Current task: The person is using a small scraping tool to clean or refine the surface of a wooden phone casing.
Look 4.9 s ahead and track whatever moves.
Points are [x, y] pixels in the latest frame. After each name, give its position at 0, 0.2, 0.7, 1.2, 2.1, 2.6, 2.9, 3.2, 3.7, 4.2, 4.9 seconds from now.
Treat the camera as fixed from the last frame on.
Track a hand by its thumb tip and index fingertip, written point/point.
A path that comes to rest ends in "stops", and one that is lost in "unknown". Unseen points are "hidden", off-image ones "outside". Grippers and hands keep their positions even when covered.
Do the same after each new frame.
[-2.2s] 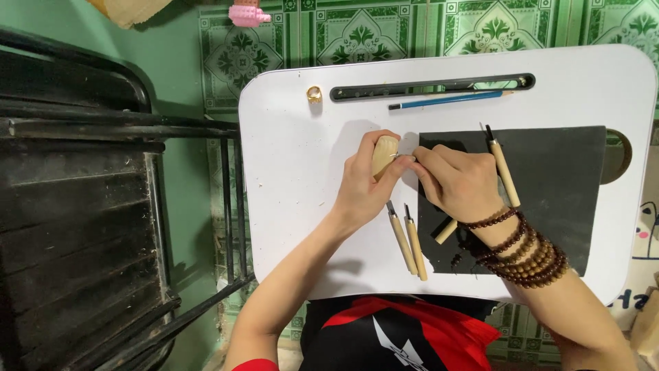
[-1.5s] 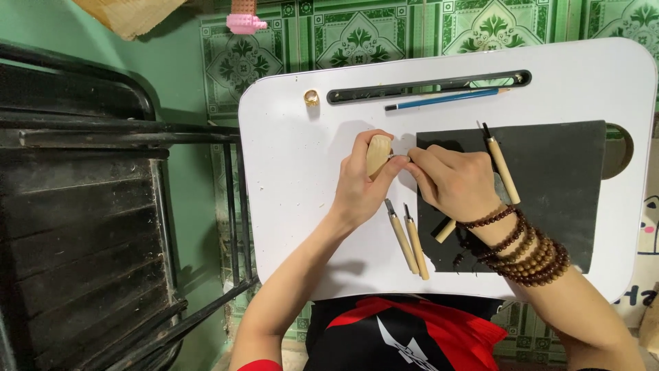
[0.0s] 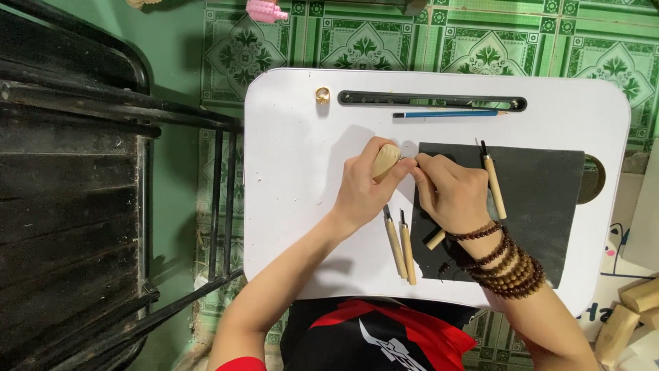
small metal-tipped scraping tool: [415, 160] [413, 162] [412, 160] [412, 160] [412, 158] [434, 152] [425, 152] [412, 158] [403, 165] stops
left hand: [410, 162]/[395, 160] [411, 160]/[394, 155] [409, 159]/[394, 157] [410, 160]/[396, 156] [410, 159]/[395, 164] [411, 170]/[400, 149] [409, 162]/[396, 143] [415, 168]/[398, 153] [415, 166]/[396, 163] stops
right hand: [413, 164]/[413, 166] [413, 166]/[413, 167] [414, 165]/[412, 163] [414, 164]/[411, 163] [414, 164]/[413, 164] [435, 155]/[428, 154] [423, 155]/[423, 148] [410, 162]/[410, 161] [409, 167]/[417, 184] [414, 169]/[408, 171] [417, 170]/[409, 172]

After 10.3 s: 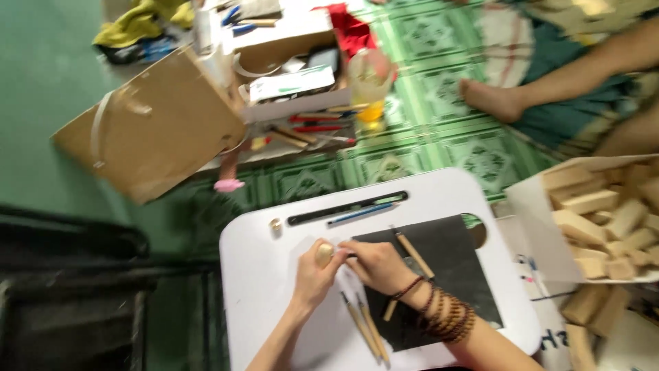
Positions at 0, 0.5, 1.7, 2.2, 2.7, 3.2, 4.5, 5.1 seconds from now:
right hand: [349, 260]/[341, 247] [351, 258]/[344, 256] [346, 249]/[341, 247] [344, 250]/[343, 252] [344, 251]/[344, 254] [348, 251]/[352, 255] [347, 250]/[347, 252] [346, 249]/[344, 249]

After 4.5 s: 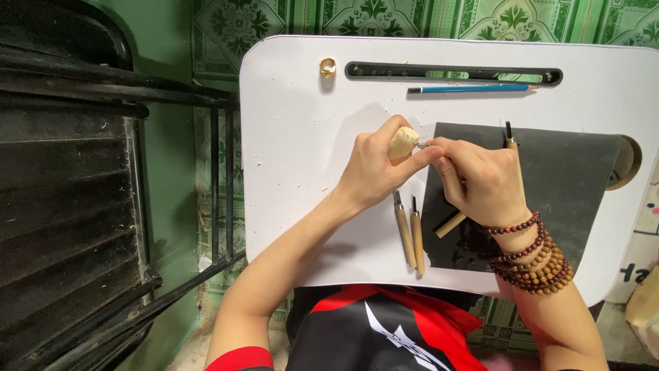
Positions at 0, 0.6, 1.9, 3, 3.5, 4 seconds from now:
right hand: [434, 150]/[430, 152] [434, 150]/[428, 148] [435, 147]/[427, 139] [436, 149]/[429, 146] [433, 147]/[423, 144] [431, 152]/[429, 151]

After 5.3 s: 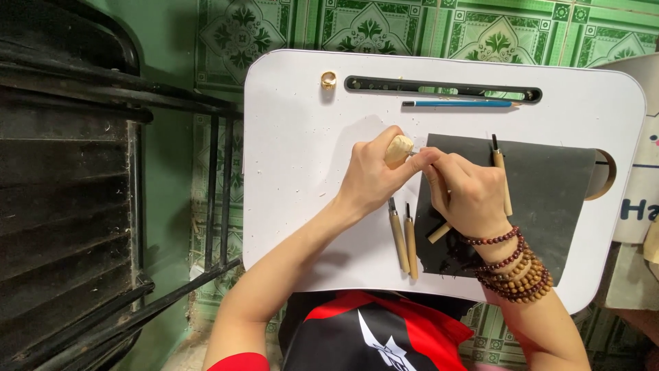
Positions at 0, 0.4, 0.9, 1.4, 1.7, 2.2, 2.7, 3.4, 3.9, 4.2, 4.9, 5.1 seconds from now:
pale wooden block: [398, 151] [397, 151] [396, 152] [395, 153] [395, 155] [385, 147] [393, 149] [398, 146] [388, 154] [381, 157] [388, 146] [389, 142]
small metal-tipped scraping tool: [417, 154] [415, 152] [415, 153] [415, 152] [432, 147] [440, 135] [442, 137] [427, 151] [416, 156] [402, 156] [408, 148] [417, 146]
left hand: [432, 153]/[403, 160] [430, 151]/[399, 161] [430, 154]/[401, 162] [428, 154]/[400, 162] [434, 160]/[403, 159] [404, 149]/[401, 125] [413, 152]/[407, 122] [408, 150]/[412, 120] [404, 159]/[397, 128] [396, 162]/[387, 130] [408, 154]/[400, 121] [406, 147]/[402, 115]
right hand: [428, 160]/[426, 160] [428, 161]/[427, 163] [429, 162]/[426, 163] [427, 163]/[423, 158] [430, 155]/[430, 146] [437, 142]/[437, 135] [438, 143]/[439, 133] [428, 157]/[422, 142] [416, 165]/[418, 148] [402, 168]/[409, 147] [410, 159]/[413, 139] [420, 151]/[415, 139]

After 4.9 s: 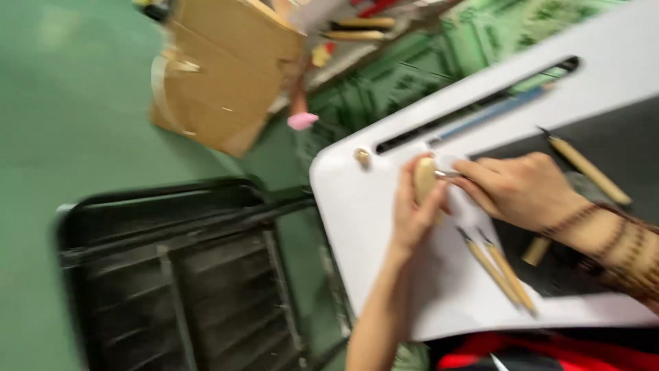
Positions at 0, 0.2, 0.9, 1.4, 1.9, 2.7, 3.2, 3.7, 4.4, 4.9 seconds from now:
small metal-tipped scraping tool: [453, 174] [456, 172] [460, 165] [451, 171] [455, 177] [463, 166] [463, 163] [460, 165] [457, 165] [451, 174]
left hand: [444, 184]/[429, 156] [441, 178]/[428, 151] [451, 171]/[433, 151] [443, 180]/[432, 158] [449, 184]/[427, 155] [424, 184]/[430, 151] [433, 174]/[426, 150] [435, 176]/[427, 148] [433, 179]/[413, 143] [441, 179]/[425, 150]
right hand: [460, 184]/[455, 164] [459, 175]/[451, 165] [468, 175]/[457, 165] [455, 177]/[449, 168] [458, 179]/[451, 170] [461, 169]/[452, 159] [460, 168]/[454, 159] [458, 168]/[450, 160] [461, 169]/[448, 157] [456, 176]/[443, 168]

